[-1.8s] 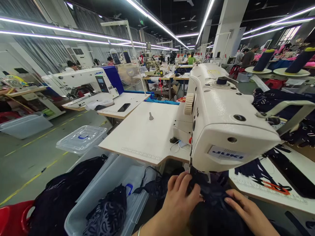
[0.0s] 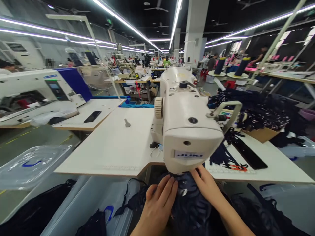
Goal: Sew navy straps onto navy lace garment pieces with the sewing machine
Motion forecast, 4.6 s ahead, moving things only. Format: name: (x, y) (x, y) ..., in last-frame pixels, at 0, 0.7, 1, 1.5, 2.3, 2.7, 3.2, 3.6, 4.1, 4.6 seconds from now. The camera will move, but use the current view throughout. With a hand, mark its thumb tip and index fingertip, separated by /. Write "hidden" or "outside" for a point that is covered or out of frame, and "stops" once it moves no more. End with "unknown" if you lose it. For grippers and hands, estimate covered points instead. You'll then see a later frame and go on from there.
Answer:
navy lace garment piece: (190, 206) (193, 204) (193, 204) (193, 212) (193, 216) (193, 213) (194, 211) (197, 204) (197, 201) (197, 199)
navy strap: hidden hidden (213, 152) (218, 163) (192, 173) (192, 174) (191, 175) hidden hidden hidden
left hand: (175, 201)/(179, 183) (170, 197)/(182, 182) (171, 198)/(181, 187) (193, 221)/(186, 186) (183, 205)/(189, 195) (184, 206)/(190, 193) (186, 202)/(191, 192) (188, 201)/(187, 184) (190, 197)/(187, 181) (191, 195)/(187, 181)
right hand: (191, 168)/(189, 171) (206, 161)/(207, 161) (212, 152)/(214, 151) (221, 161)/(215, 164) (188, 175)/(193, 182) (188, 174)/(192, 181) (189, 173)/(190, 179) (185, 169)/(181, 170) (185, 167)/(183, 166) (184, 168)/(182, 167)

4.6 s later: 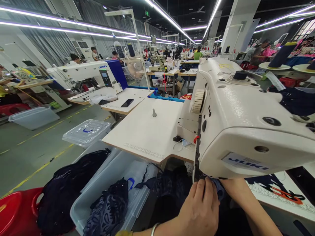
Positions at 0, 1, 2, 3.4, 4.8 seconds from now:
navy lace garment piece: (224, 206) (222, 206) (226, 208) (180, 185) outside
navy strap: hidden hidden hidden (235, 172) (217, 216)
left hand: (218, 200)/(214, 184) (219, 202)/(214, 184) (221, 200)/(215, 181) (140, 163)/(138, 162) (208, 207)/(212, 214)
right hand: (211, 169)/(209, 167) (210, 167)/(208, 170) (214, 168)/(207, 167) (255, 169)/(246, 170) (219, 216)/(213, 219)

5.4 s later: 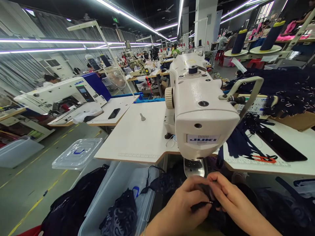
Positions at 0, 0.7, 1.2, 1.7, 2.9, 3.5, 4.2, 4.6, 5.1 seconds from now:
navy lace garment piece: (212, 220) (211, 203) (208, 211) (208, 211) (208, 187) (208, 182) (207, 180) (206, 177) (208, 172)
navy strap: (212, 200) (211, 185) (227, 208) (227, 210) (206, 162) hidden hidden hidden hidden
left hand: (207, 207)/(213, 211) (203, 189)/(199, 189) (205, 194)/(203, 199) (206, 195)/(204, 197) (197, 187)/(203, 180) (197, 181)/(199, 169) (198, 179)/(198, 166) stops
right hand: (211, 181)/(206, 185) (218, 187)/(213, 185) (212, 194)/(214, 197) (214, 198)/(213, 198) (202, 160)/(200, 155) (200, 154)/(196, 155) (197, 150)/(193, 151) (195, 150)/(192, 151) (213, 159)/(212, 164)

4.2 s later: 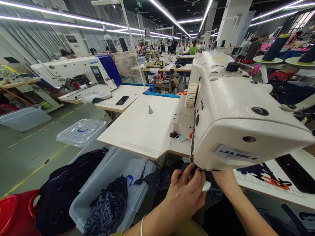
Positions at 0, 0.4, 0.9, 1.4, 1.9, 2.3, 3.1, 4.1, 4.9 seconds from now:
navy lace garment piece: (213, 191) (212, 189) (212, 183) (200, 198) (210, 207) (209, 220) (208, 218) (208, 199) (210, 194)
left hand: (203, 189)/(205, 175) (203, 186)/(203, 173) (205, 188)/(205, 174) (193, 194)/(200, 198) (160, 182)/(166, 177) (195, 205)/(197, 205) (208, 223)/(201, 204) (198, 187)/(206, 180) (199, 183)/(204, 172)
right hand: (205, 156)/(200, 157) (203, 156)/(199, 157) (219, 170)/(216, 173) (195, 181)/(193, 176) (236, 206)/(223, 210) (218, 193)/(212, 199) (210, 194)/(204, 190) (210, 166)/(207, 165) (209, 164)/(205, 161)

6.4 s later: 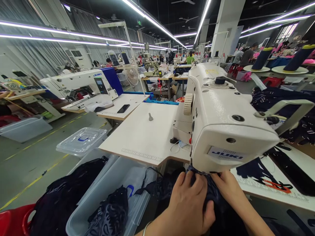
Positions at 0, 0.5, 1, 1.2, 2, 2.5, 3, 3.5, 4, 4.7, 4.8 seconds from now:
navy lace garment piece: (213, 193) (209, 196) (211, 196) (211, 196) (207, 196) (211, 196) (207, 211) (199, 205) (207, 210) stops
navy strap: hidden hidden hidden hidden hidden hidden hidden (246, 158) (224, 174) (215, 175) (215, 175)
left hand: (212, 202)/(207, 177) (203, 198)/(207, 182) (204, 194)/(206, 179) (204, 194)/(206, 179) (200, 189)/(203, 177) (198, 190)/(205, 178) unknown
right hand: (209, 168)/(209, 172) (210, 171)/(210, 173) (210, 169)/(208, 169) (210, 169)/(207, 168) (211, 164)/(204, 163) (211, 181)/(210, 189) (217, 206)/(208, 204) (249, 152)/(249, 153) (221, 174)/(219, 178) (210, 173)/(214, 181) (210, 173)/(212, 179)

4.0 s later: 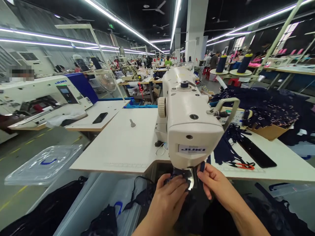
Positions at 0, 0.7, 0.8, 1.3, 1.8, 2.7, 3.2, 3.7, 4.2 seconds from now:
navy lace garment piece: (190, 206) (188, 207) (188, 207) (190, 206) (192, 206) (195, 200) stops
navy strap: (202, 168) (195, 170) (195, 170) (195, 170) (193, 171) hidden hidden hidden hidden
left hand: (186, 191)/(191, 186) (186, 192)/(190, 187) (186, 192)/(191, 187) (186, 193)/(193, 185) (189, 193)/(190, 183) (191, 188)/(189, 174) (189, 189)/(188, 175) (194, 196)/(187, 176) (193, 194)/(190, 177)
right hand: (199, 168)/(199, 172) (190, 170)/(195, 176) (190, 169)/(194, 174) (190, 170)/(190, 173) (192, 164)/(189, 161) (187, 160)/(181, 156) (186, 161)/(182, 162) (186, 161)/(185, 163) (188, 164)/(183, 161)

